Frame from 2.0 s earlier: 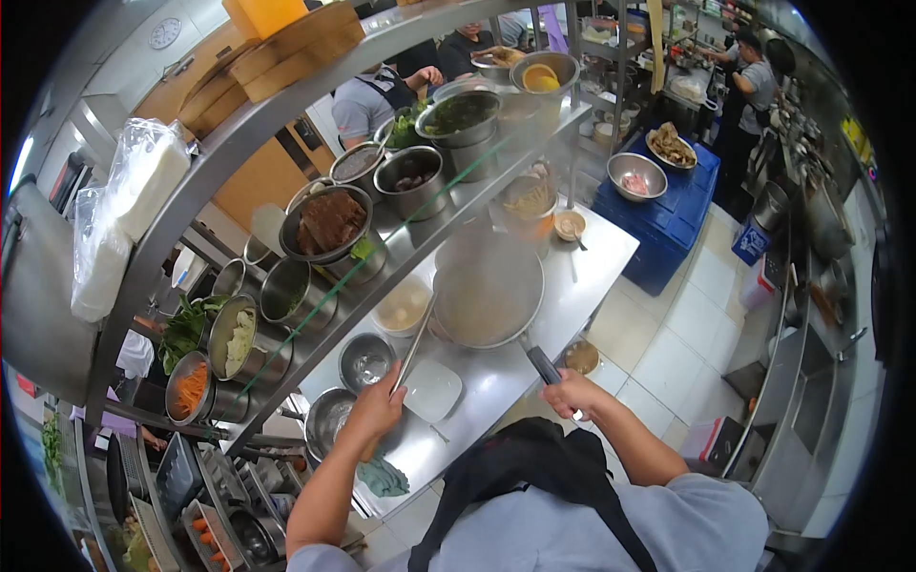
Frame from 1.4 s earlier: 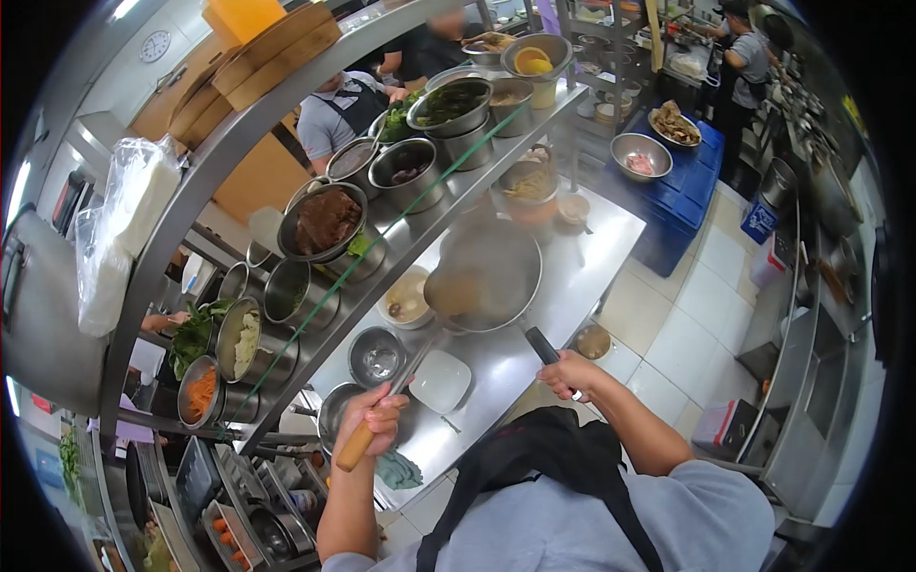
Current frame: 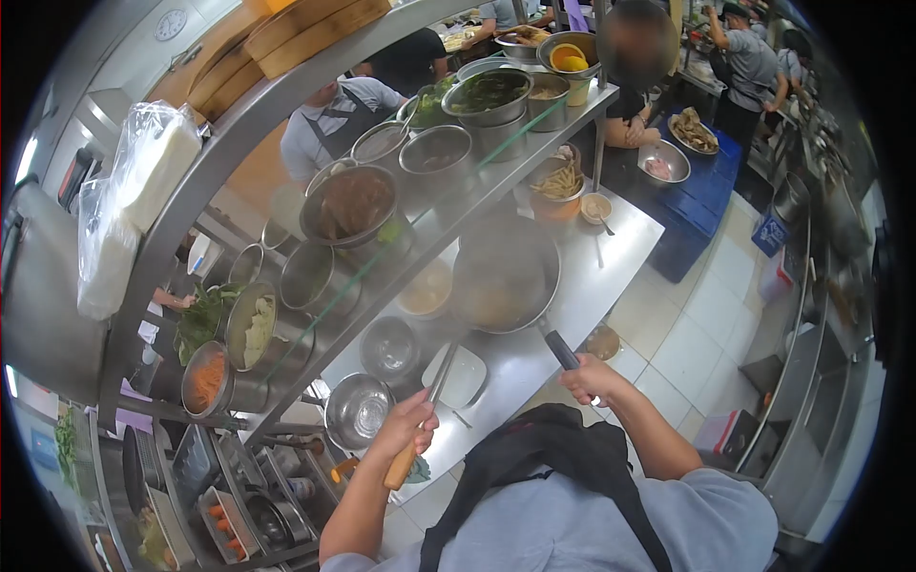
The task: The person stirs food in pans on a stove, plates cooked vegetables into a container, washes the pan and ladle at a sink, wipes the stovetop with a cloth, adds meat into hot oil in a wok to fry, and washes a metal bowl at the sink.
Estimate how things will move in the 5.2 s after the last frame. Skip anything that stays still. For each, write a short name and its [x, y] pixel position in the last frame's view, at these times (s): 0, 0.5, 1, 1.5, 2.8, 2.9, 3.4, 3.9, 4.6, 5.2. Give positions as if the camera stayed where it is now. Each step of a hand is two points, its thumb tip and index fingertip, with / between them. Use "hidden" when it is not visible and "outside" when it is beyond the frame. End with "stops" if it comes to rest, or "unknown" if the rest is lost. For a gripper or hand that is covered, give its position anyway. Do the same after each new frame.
steel pan with black handle: [505, 275] [512, 294] [584, 338] [662, 375] [826, 412] [823, 411] [831, 377] [821, 400] [826, 451] outside
ladle with light wooden handle: [445, 369] [387, 339] [371, 343] [543, 379] [848, 343] [849, 342] [839, 338] [827, 342] [811, 361] outside
left hand: [429, 404]/[433, 385] [365, 366]/[370, 373] [367, 367]/[372, 365] [457, 423]/[462, 425] [837, 333]/[847, 329] [834, 326]/[845, 327] [833, 330]/[836, 329] [825, 332]/[829, 334] [798, 357]/[810, 355] outside
right hand: [559, 376]/[570, 370] [552, 405]/[566, 401] [593, 463]/[607, 460] [674, 490]/[684, 485] [809, 436]/[810, 438] [808, 437]/[808, 439] [814, 384]/[812, 395] [803, 412]/[803, 417] [787, 457]/[785, 463] outside

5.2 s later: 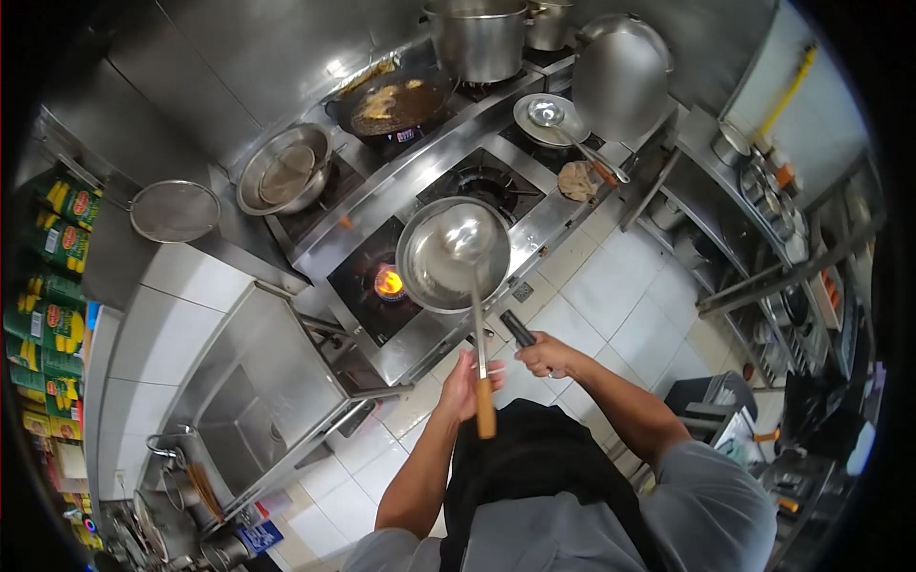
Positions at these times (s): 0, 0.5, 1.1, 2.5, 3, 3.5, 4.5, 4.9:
steel pan with black handle: [452, 257] [477, 180] [473, 184] [473, 184] [473, 184] [473, 184] [547, 203] [555, 198]
ladle with light wooden handle: [475, 307] [493, 207] [491, 206] [491, 206] [491, 206] [491, 206] [559, 230] [570, 226]
beige cloth: [578, 180] [578, 180] [545, 203] [361, 342] [335, 252] [311, 225] [454, 152] [452, 230]
left hand: [462, 351]/[482, 344] [439, 345]/[444, 340] [467, 339]/[463, 340] [368, 343]/[361, 337] [341, 244]/[335, 249] [328, 234]/[320, 224] [436, 158]/[433, 151] [445, 228]/[450, 218]
right hand: [514, 354]/[522, 347] [531, 236]/[528, 243] [558, 221]/[542, 210] [648, 311]/[650, 314] [608, 282]/[607, 286] [560, 226]/[552, 242] [591, 285]/[600, 284] [602, 275]/[611, 274]

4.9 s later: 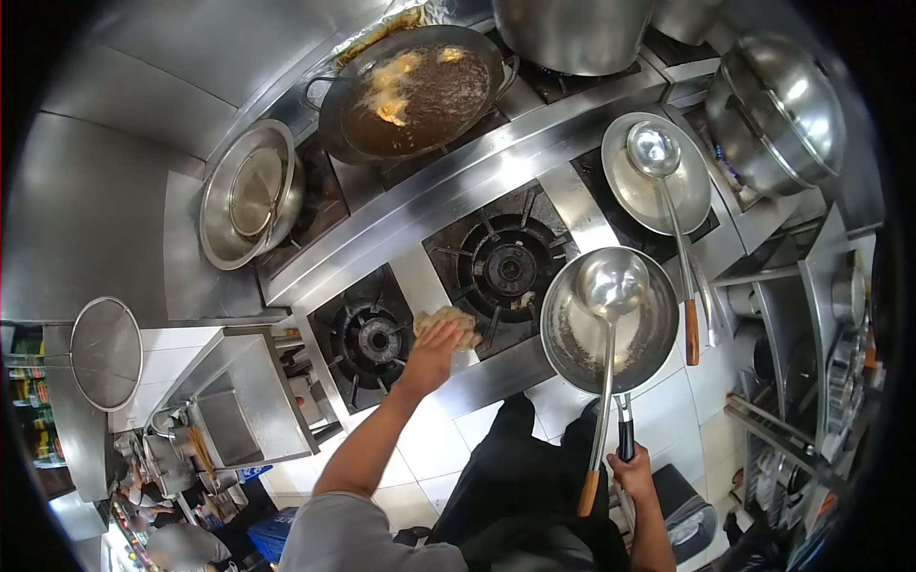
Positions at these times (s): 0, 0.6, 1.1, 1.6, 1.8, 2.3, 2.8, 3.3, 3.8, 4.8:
steel pan with black handle: [610, 322] [574, 287] [381, 343] [355, 361] [359, 358] [363, 351] stops
ladle with light wooden handle: [608, 375] [586, 342] [418, 385] [383, 397] [387, 391] stops
beige cloth: [449, 327] [464, 366] [401, 420] [315, 386] [333, 406] [333, 369] [337, 387] [336, 391] [331, 407] [345, 426]
left hand: [441, 322]/[453, 306] [459, 367]/[460, 349] [401, 434]/[390, 418] [329, 398]/[318, 387] [336, 406]/[328, 397] [329, 375]/[325, 377] [329, 391]/[331, 391] [332, 388]/[338, 392] [335, 414]/[327, 399] [345, 438]/[345, 421]
right hand: [608, 453]/[617, 458] [613, 432]/[623, 434] [478, 437]/[486, 432] [435, 436]/[444, 432] [446, 423]/[455, 422] [451, 419]/[459, 418] [449, 415]/[457, 414] [445, 418]/[458, 419] stops

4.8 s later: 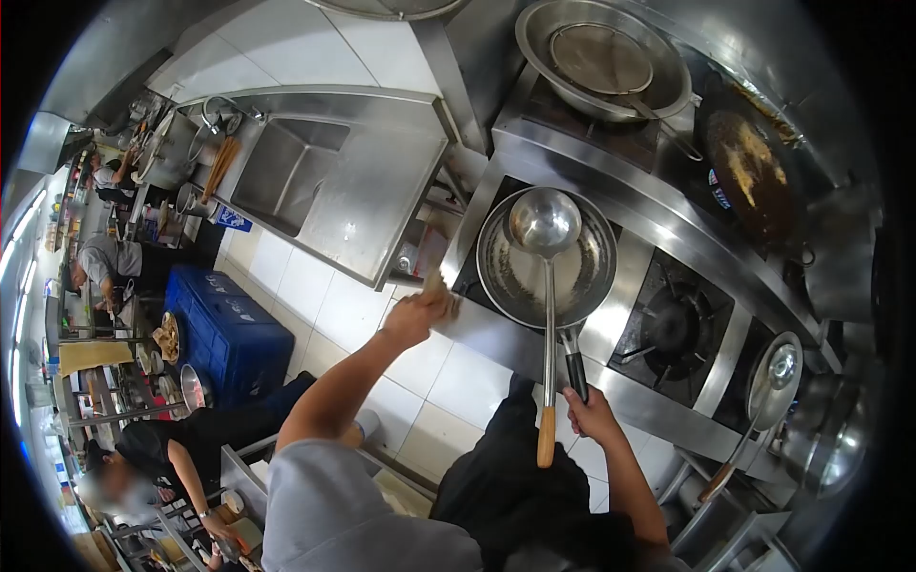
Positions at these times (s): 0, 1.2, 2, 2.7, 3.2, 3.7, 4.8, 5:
beige cloth: [439, 296] [693, 430] [663, 242] [694, 430] [703, 425] [748, 459] [800, 359] [786, 289]
pale all-metal pan: [774, 382] [774, 382] [777, 381] [787, 419] [769, 478] [769, 505] [773, 494] [767, 493]
ladle with reddish wooden handle: [751, 425] [751, 425] [764, 415] [772, 450] [750, 503] [749, 527] [758, 512] [751, 511]
left hand: [427, 306]/[444, 292] [684, 425]/[698, 418] [692, 251]/[685, 240] [699, 419]/[710, 417] [701, 421]/[709, 414] [748, 472]/[757, 465] [804, 352]/[811, 346] [791, 313]/[798, 303]
right hand: [566, 385]/[570, 399] [729, 512]/[720, 512] [724, 479]/[717, 476] [723, 509]/[722, 514] [697, 547]/[695, 551] [696, 560]/[692, 563] [697, 544]/[693, 547] [691, 545]/[688, 549]

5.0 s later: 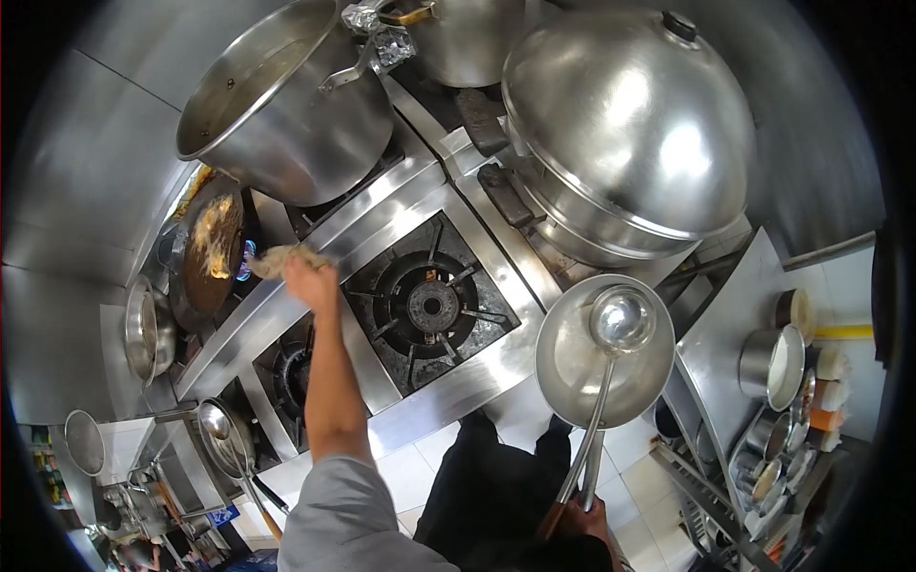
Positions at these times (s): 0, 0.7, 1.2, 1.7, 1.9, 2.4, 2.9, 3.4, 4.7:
beige cloth: [286, 260] [531, 263] [368, 412] [380, 391] stops
pale all-metal pan: [604, 352] [602, 359] [522, 346] [416, 296] [404, 310] stops
ladle with reddish wooden handle: [598, 403] [594, 415] [544, 439] [417, 376] [385, 384] stops
small metal bowl: hidden hidden hidden outside outside outside outside outside [272, 493]
raw pink meat pieces: hidden hidden hidden outside outside outside outside outside [281, 495]
left hand: [320, 252]/[310, 238] [534, 299]/[543, 284] [358, 440]/[349, 419] [377, 535]/[375, 525] [399, 566]/[404, 552] outside outside outside [260, 495]/[255, 486]
right hand: [568, 497]/[575, 500] [569, 506]/[576, 511] [570, 490]/[579, 489] [498, 421]/[512, 433] [439, 446]/[459, 461] [340, 451]/[353, 452] [375, 537]/[384, 534] outside [282, 493]/[278, 478]

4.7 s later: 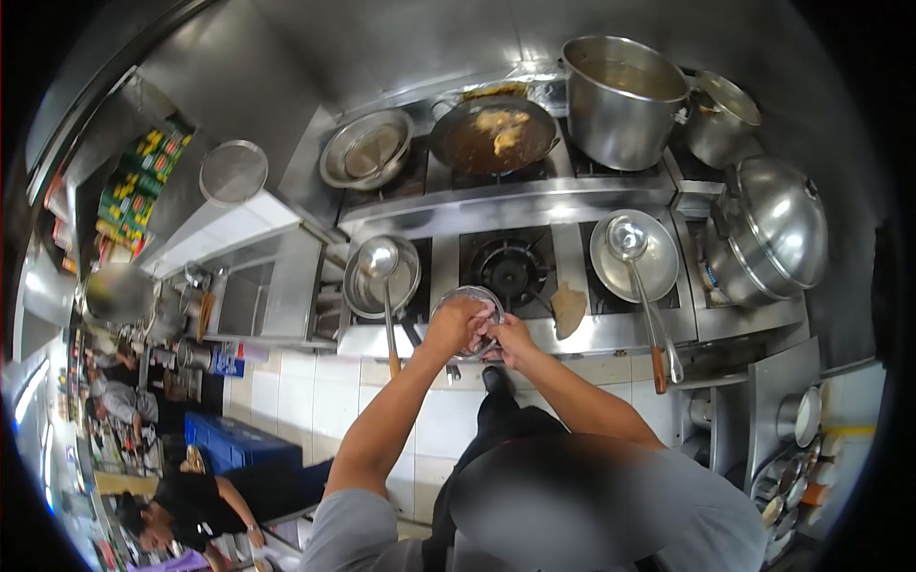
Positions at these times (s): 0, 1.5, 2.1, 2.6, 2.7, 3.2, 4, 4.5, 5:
small metal bowl: [469, 322] [523, 205] [518, 214] [539, 206] [545, 208] [511, 203] [506, 208] [517, 201] [505, 215]
raw pink meat pieces: [478, 327] [519, 207] [514, 216] [535, 214] [539, 216] [508, 205] [506, 221] [521, 213] [492, 177]
left hand: [476, 310]/[480, 300] [488, 152]/[489, 149] [511, 195]/[511, 192] [516, 146]/[516, 146] [529, 147]/[530, 146] [496, 176]/[496, 174] [502, 204]/[506, 195] [471, 150]/[469, 147] [485, 167]/[485, 161]
right hand: [486, 325]/[485, 313] [537, 212]/[538, 208] [532, 219]/[534, 215] [553, 213]/[554, 210] [557, 216]/[558, 213] [525, 207]/[526, 206] [518, 210]/[521, 208] [527, 203]/[530, 204] [521, 224]/[523, 217]

